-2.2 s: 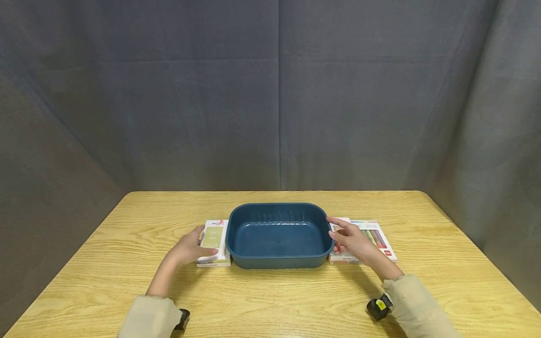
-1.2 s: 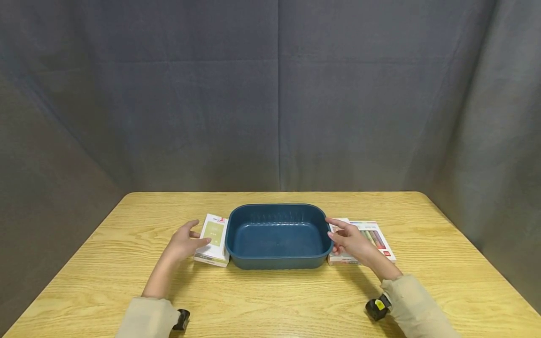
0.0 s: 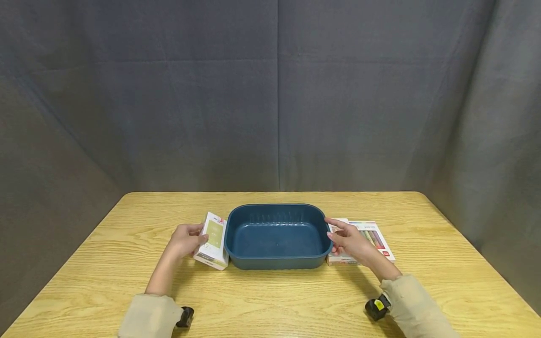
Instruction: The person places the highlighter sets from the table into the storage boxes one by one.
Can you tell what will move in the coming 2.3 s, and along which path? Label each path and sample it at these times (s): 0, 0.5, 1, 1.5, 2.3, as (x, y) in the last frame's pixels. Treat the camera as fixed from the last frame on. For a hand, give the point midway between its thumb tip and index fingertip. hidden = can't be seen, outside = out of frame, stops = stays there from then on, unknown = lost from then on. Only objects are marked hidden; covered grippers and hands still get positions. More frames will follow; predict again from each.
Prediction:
white highlighter box with yellow-green panel: (215, 238) (212, 235) (206, 225) (205, 219) hidden
left hand: (210, 228) (206, 224) (199, 216) (198, 211) unknown

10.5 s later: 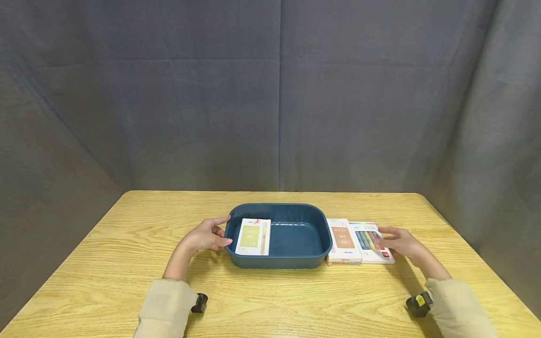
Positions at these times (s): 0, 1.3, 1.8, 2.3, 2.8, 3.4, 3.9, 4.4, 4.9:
white box of multicolored highlighters: (371, 242) (370, 235) (370, 236) (373, 229) (370, 224) (363, 218) (353, 217) (342, 218) (329, 221)
right hand: (373, 233) (373, 226) (376, 226) (379, 221) (377, 217) (372, 212) (363, 211) (351, 211) (339, 211)

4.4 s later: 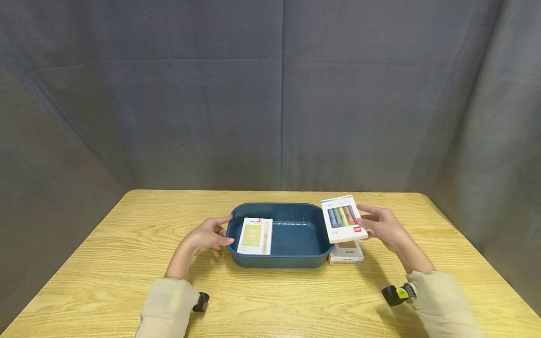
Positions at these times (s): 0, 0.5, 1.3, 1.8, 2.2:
white box of multicolored highlighters: (343, 218) (330, 220) (314, 227) (308, 230) (305, 233)
right hand: (353, 210) (341, 211) (322, 218) (313, 222) (310, 226)

